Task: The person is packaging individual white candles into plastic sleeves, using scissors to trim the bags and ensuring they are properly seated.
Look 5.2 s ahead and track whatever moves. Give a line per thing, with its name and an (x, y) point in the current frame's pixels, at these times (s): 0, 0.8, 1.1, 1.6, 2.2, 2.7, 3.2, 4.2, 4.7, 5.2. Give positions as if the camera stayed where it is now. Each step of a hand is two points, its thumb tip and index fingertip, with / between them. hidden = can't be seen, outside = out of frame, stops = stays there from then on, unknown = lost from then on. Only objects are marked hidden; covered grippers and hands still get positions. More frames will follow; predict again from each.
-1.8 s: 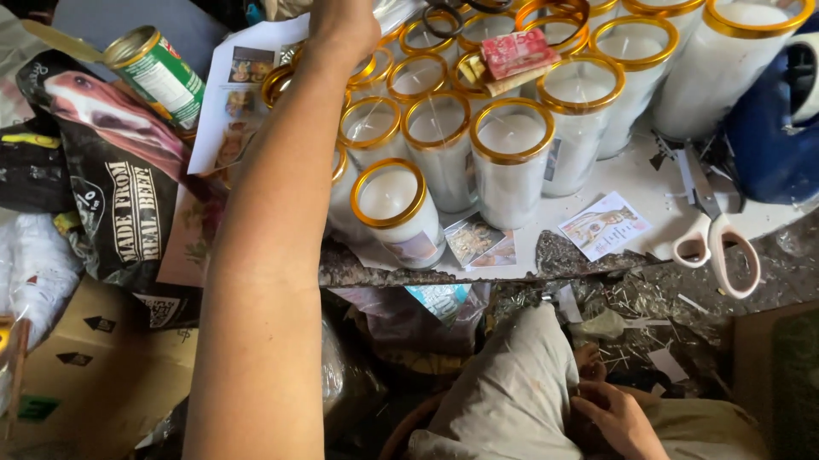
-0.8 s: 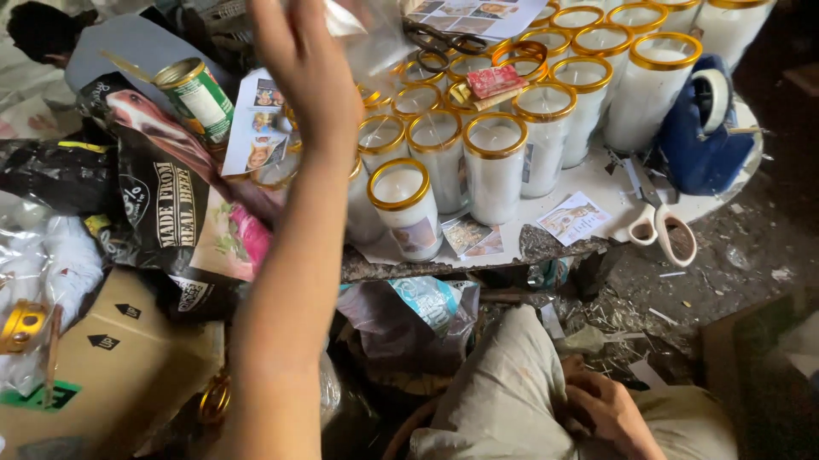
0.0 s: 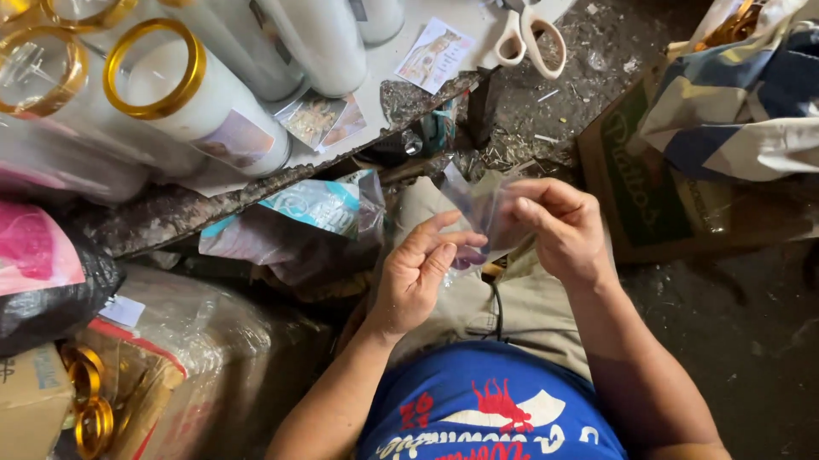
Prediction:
white-handled scissors: (523, 20) (523, 20) (519, 17) (542, 91) (520, 205) (516, 267) (512, 283) (508, 286) stops
clear plastic sleeve: (477, 215) (423, 221) (410, 204) (400, 212) (438, 245) (411, 248) (411, 249) (410, 255) (407, 259) (411, 261)
left hand: (449, 246)/(459, 212) (433, 221)/(436, 217) (396, 196)/(400, 194) (381, 202)/(386, 208) (428, 210)/(436, 228) (400, 193)/(408, 202) (410, 197)/(417, 211) (411, 202)/(418, 212) (411, 204)/(421, 208) (418, 211)/(431, 203)
right hand: (510, 215)/(503, 193) (431, 215)/(435, 218) (510, 45)/(532, 2) (528, 137)/(526, 76) (494, 249)/(509, 198) (520, 315)/(505, 272) (527, 330)/(495, 291) (525, 330)/(495, 288) (521, 331)/(495, 288) (516, 326)/(494, 287)

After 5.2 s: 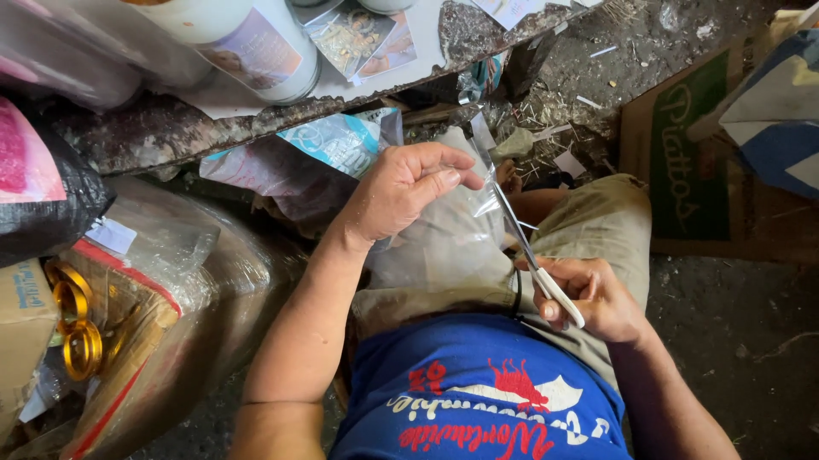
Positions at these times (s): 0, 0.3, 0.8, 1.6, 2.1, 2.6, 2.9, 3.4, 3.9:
white-handled scissors: (534, 263) (532, 259) (527, 255) (526, 253) (556, 249) (574, 224) (567, 191) (509, 173) (562, 222)
clear plastic sleeve: (442, 230) (442, 235) (444, 250) (444, 259) (445, 262) (450, 267) (452, 265) (473, 214) (512, 184)
left hand: (460, 174)/(476, 166) (465, 180)/(482, 170) (469, 193)/(488, 181) (480, 203)/(498, 188) (477, 213)/(498, 198) (489, 221)/(512, 208) (470, 240)/(485, 213) (459, 216)/(469, 201) (474, 180)/(471, 182)
right hand: (539, 314)/(520, 267) (540, 311)/(519, 261) (530, 307)/(510, 258) (523, 304)/(510, 254) (552, 299)/(539, 246) (561, 263)/(557, 209) (534, 201)/(550, 159) (494, 199)/(498, 161) (560, 263)/(527, 220)

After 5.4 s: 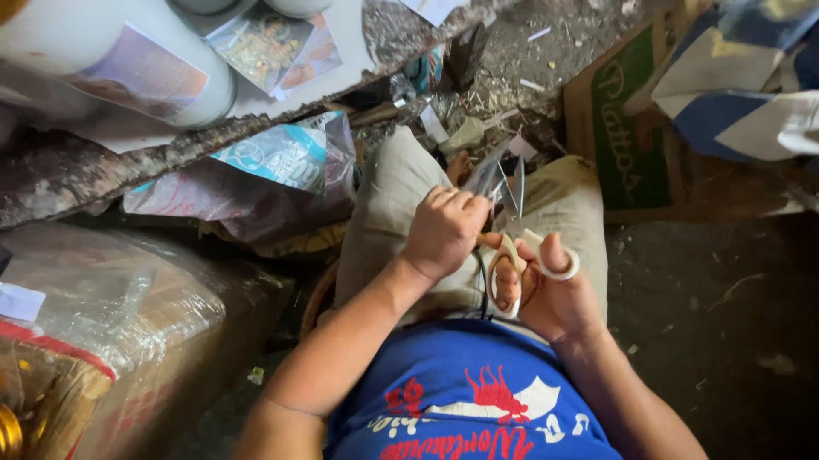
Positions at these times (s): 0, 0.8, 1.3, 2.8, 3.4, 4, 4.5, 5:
white-handled scissors: (518, 233) outside hidden outside stops
clear plastic sleeve: (489, 179) (423, 163) (453, 189) outside outside outside outside outside
white gold-rimmed candle with picture label: (128, 61) (128, 61) (128, 61) (128, 61) (128, 61) (128, 61) (108, 28) (99, 40)
left hand: (486, 200)/(473, 216) (437, 177)/(430, 184) (446, 183)/(439, 185) outside outside (169, 143)/(114, 85) (89, 66)/outside (4, 62)/outside
right hand: (556, 238)/(492, 245) outside (550, 123)/(559, 111) outside outside outside (122, 57)/outside (106, 50)/outside

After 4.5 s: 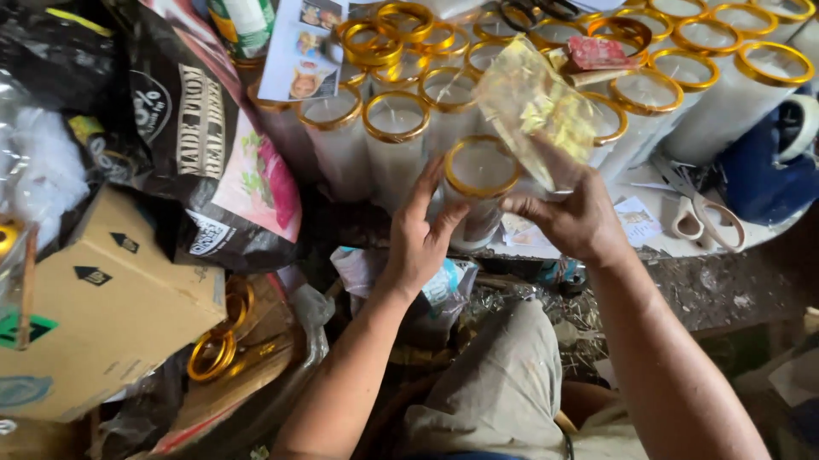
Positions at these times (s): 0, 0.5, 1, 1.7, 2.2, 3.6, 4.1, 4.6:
clear plastic sleeve: (525, 121) (480, 144) (480, 163) (472, 146) (452, 161) (627, 313) (557, 324) (508, 368)
white gold-rimmed candle with picture label: (479, 192) (470, 194) (473, 195) (471, 194) (453, 204) (606, 345) (554, 339) (503, 349)
left hand: (470, 203)/(442, 150) (435, 187)/(424, 160) (434, 181)/(428, 176) (506, 215)/(425, 138) (484, 219)/(433, 143) (645, 419)/(616, 307) (602, 404)/(563, 317) (512, 391)/(504, 346)
right hand: (487, 206)/(510, 150) (492, 203)/(497, 165) (503, 212)/(512, 172) (484, 227)/(496, 201) (482, 267)/(498, 212) (571, 396)/(613, 338) (555, 391)/(569, 359) outside

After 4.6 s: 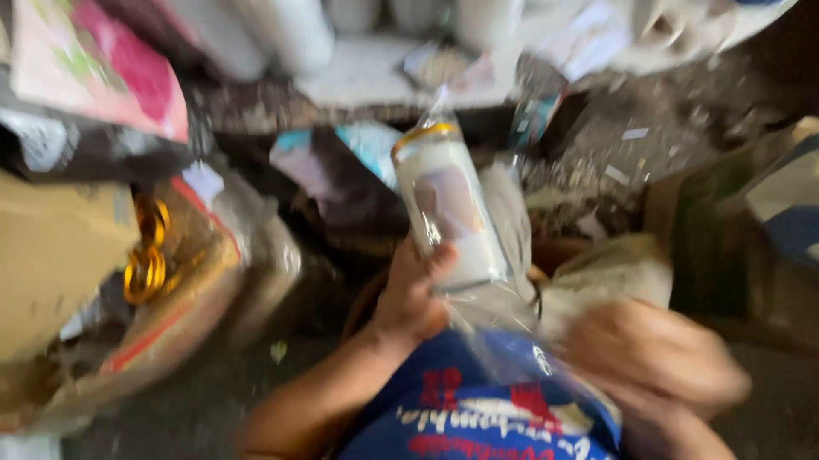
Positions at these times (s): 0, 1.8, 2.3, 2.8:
clear plastic sleeve: (454, 230) hidden hidden (473, 363)
white gold-rimmed candle with picture label: (448, 211) hidden (489, 313) (459, 343)
left hand: (454, 251)/(453, 209) (455, 256)/(470, 274) (477, 357)/(487, 359) (412, 327)/(416, 317)
right hand: (579, 347)/(573, 342) (544, 331)/(541, 345) (640, 342)/(588, 351) (600, 339)/(547, 345)

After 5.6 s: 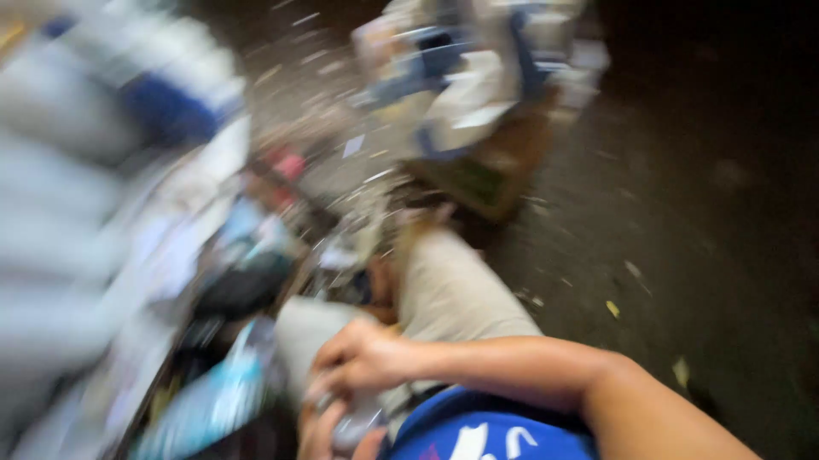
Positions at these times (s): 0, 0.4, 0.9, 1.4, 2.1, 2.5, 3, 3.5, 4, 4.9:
clear plastic sleeve: (356, 422) (317, 425) (322, 419) (325, 412) (314, 424) (287, 450) (315, 442) (323, 426) (324, 424) (304, 448)
white gold-rimmed candle with picture label: (356, 428) (324, 440) (328, 429) (332, 424) (322, 439) outside (317, 458) (310, 449) (305, 454) (307, 457)
left hand: (382, 427)/(348, 401) (361, 438)/(325, 422) (349, 441)/(299, 397) (361, 438)/(327, 409) (351, 457)/(314, 415) outside/(298, 408) outside/(301, 402) (304, 440)/(298, 410) (284, 440)/(290, 411) outside/(292, 423)
right hand: (314, 394)/(317, 389) (272, 393)/(265, 385) (123, 60)/(114, 43) (155, 88)/(141, 65) (190, 125)/(169, 125) (273, 409)/(250, 403) (324, 424)/(302, 417) (355, 396)/(343, 379) (351, 388)/(342, 372) (167, 197)/(156, 182)

